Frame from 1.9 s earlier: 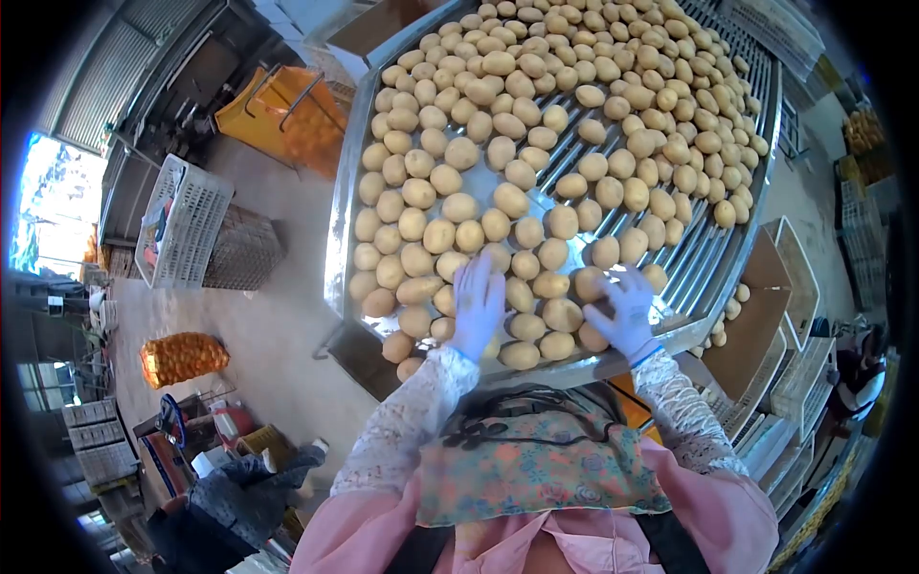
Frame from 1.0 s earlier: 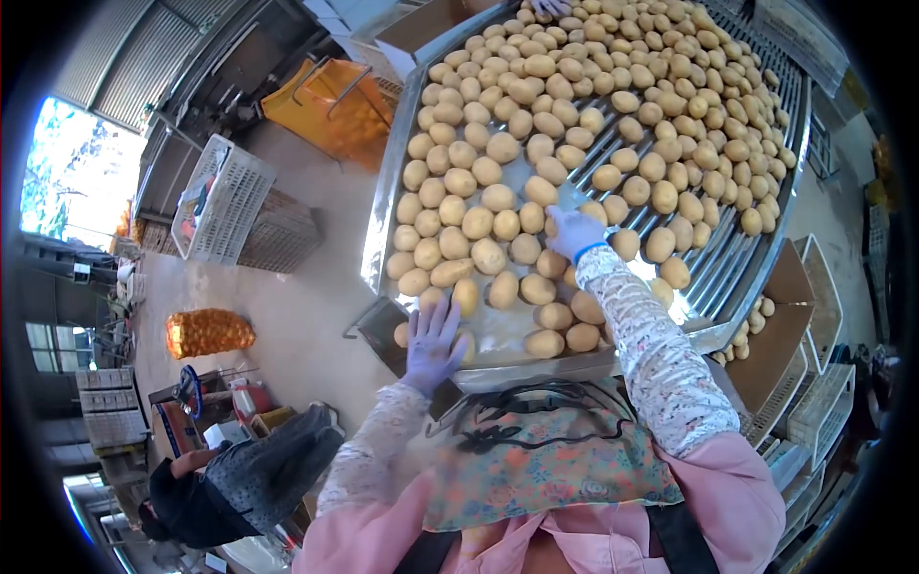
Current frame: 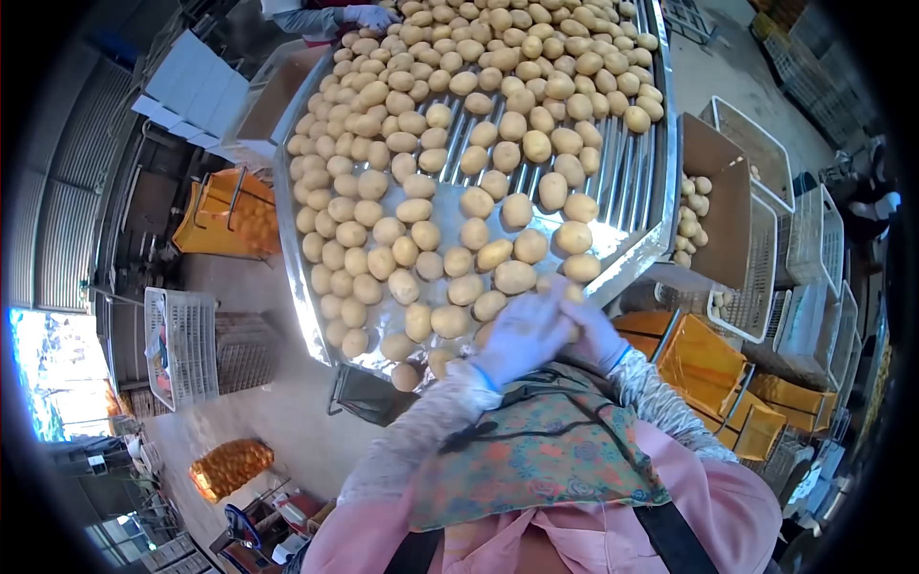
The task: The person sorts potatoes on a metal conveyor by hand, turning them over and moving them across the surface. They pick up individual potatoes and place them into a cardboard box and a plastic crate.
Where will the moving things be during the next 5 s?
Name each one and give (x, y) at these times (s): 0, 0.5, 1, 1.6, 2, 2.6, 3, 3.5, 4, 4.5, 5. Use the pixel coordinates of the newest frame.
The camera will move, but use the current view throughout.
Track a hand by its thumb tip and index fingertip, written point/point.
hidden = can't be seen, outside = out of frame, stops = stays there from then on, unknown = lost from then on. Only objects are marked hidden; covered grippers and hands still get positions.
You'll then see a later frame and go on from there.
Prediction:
small tan potato: (589, 161) (589, 161) (589, 161) (589, 161) (589, 161) (589, 161) (592, 175) (597, 195) (568, 235) (661, 308) (791, 208)
oblong yellow potato: (494, 254) (494, 254) (494, 254) (494, 254) (494, 254) (494, 214) (503, 241) stops
oval yellow potato: (573, 237) (573, 237) (540, 242) (572, 238) (526, 273) (539, 271) (544, 263) stops
left hand: (537, 328)/(545, 300) (450, 290)/(419, 264) (454, 347)/(452, 325) (480, 318)/(462, 284) (412, 329)/(385, 309) (464, 246)/(429, 225) (456, 345)/(438, 315) (478, 304)/(458, 270) (491, 328)/(472, 289) (515, 319)/(505, 280) (471, 315)/(458, 279)
right hand: (569, 306)/(557, 287) (641, 299)/(639, 277) (544, 264)/(537, 228) (577, 300)/(572, 259) (494, 336)/(477, 297) (529, 233)/(524, 195) (547, 160)/(541, 133) (589, 196)/(584, 168) (565, 244)/(561, 209) (653, 296)/(651, 289) (787, 231)/(775, 222)

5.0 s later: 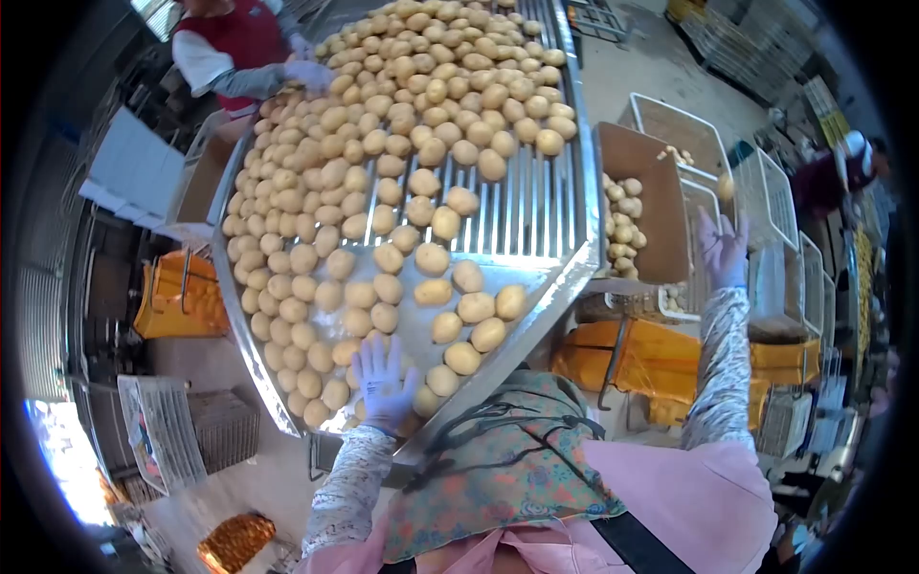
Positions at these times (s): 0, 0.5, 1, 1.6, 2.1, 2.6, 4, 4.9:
oval tan potato: hidden hidden (473, 291) (473, 291) (473, 291) (494, 316) (502, 310) (502, 310)
pale yellow potato: hidden (438, 225) (415, 207) (625, 212) hidden hidden hidden hidden
small yellow potato: hidden hidden (378, 219) (380, 213) (536, 264) hidden hidden hidden
left hand: (416, 370)/(396, 339) (363, 431)/(335, 410) (415, 369)/(402, 348) (396, 220)/(372, 219) (498, 327)/(474, 286) (418, 369)/(390, 345) (438, 363)/(421, 333) (358, 441)/(336, 430)
right hand: (721, 216)/(708, 210) (462, 367)/(429, 344) (400, 253)/(389, 242) (603, 212)/(607, 191) (568, 254)/(540, 249) (499, 298)/(491, 264) (572, 227)/(556, 226) (444, 342)/(436, 297)

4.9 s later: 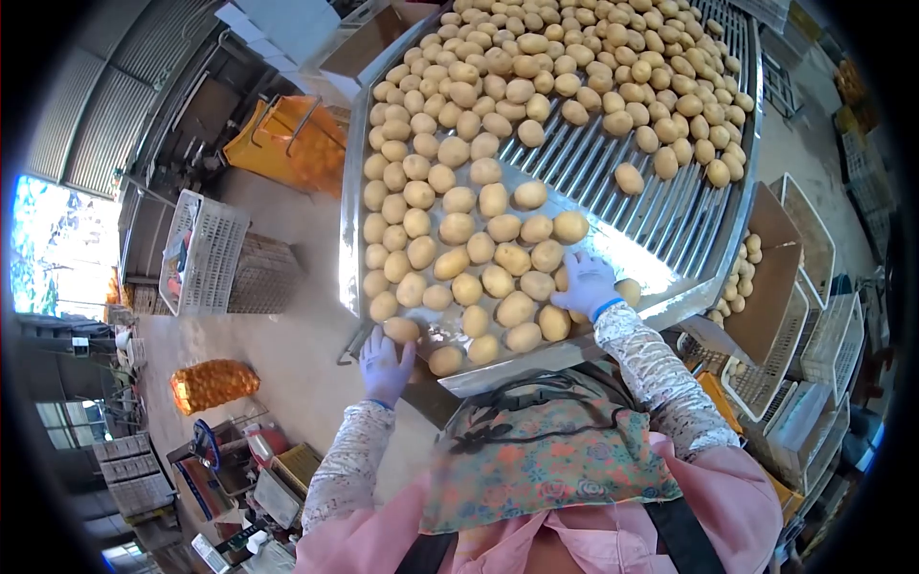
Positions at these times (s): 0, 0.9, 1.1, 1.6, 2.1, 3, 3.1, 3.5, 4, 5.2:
oval tan potato: (626, 293) (626, 293) (626, 293) (626, 293) (626, 293) (624, 296) (595, 295) (558, 302) hidden hidden
left hand: (418, 349)/(401, 328) (462, 273)/(449, 244) (494, 257)/(479, 225) (556, 336)/(557, 297) (526, 327)/(511, 286) (482, 356)/(475, 320) (449, 350)/(445, 322) (483, 288)/(445, 268) (415, 211)/(393, 195) (459, 268)/(440, 235)
right hand: (556, 296)/(568, 252) (753, 261)/(762, 248) (751, 279)/(770, 269) (686, 283)/(677, 277) (549, 288)/(546, 264) (627, 303)/(630, 262) (587, 311)/(584, 269) (500, 292)/(496, 281) (493, 206)/(486, 192) (535, 293)/(530, 252)

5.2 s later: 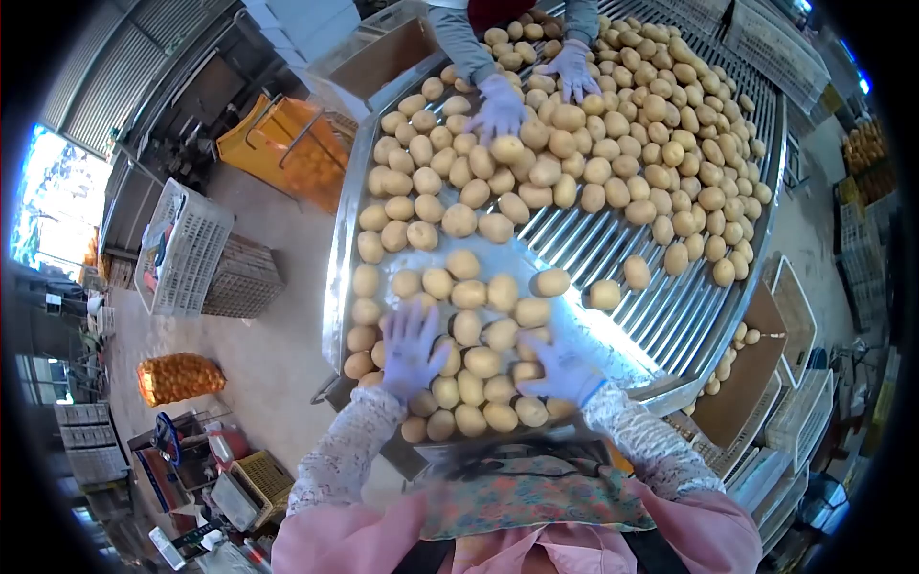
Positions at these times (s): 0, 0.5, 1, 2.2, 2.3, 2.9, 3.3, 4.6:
oval tan potato: hidden hidden hidden (557, 311) (557, 323) (626, 377) (766, 391) hidden
left hand: (449, 347)/(434, 310) (512, 297)/(498, 263) (528, 239)/(528, 216) (520, 417)/(531, 387) (507, 408)/(513, 378) (604, 377)/(617, 346) (451, 426)/(453, 394) (427, 354)/(413, 333)
right hand: (522, 386)/(524, 342) (546, 211)/(553, 179) (579, 377)/(574, 346) (553, 327)/(555, 294) (556, 333)/(560, 301) (631, 393)/(628, 368) (726, 393)/(726, 376) (596, 321)/(595, 302)

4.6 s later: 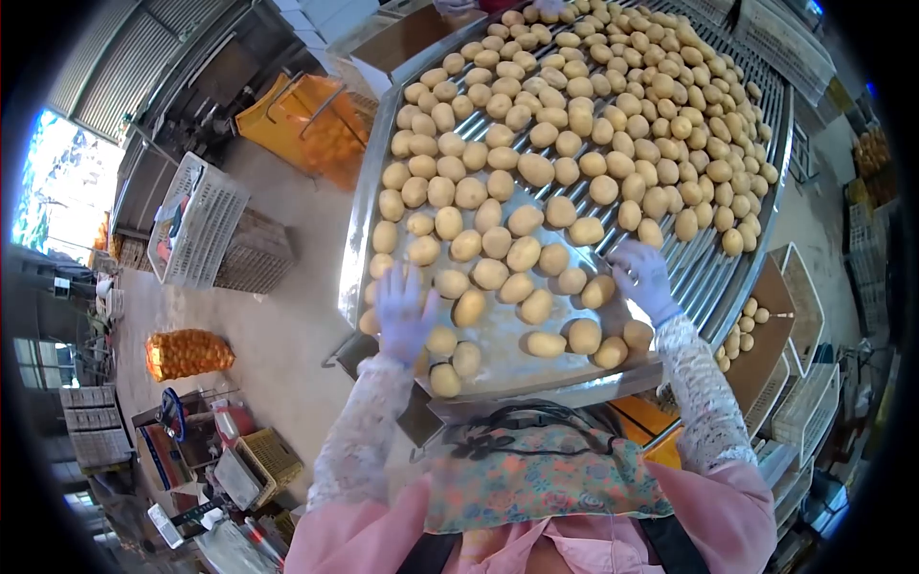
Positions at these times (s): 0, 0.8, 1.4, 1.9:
left hand: (445, 306)/(432, 284) (525, 323)/(499, 285) (495, 245)/(478, 214) (425, 381)/(419, 351)
right hand: (612, 275)/(610, 257) (509, 212)/(503, 196) (529, 350)/(516, 319) (535, 383)/(513, 346)

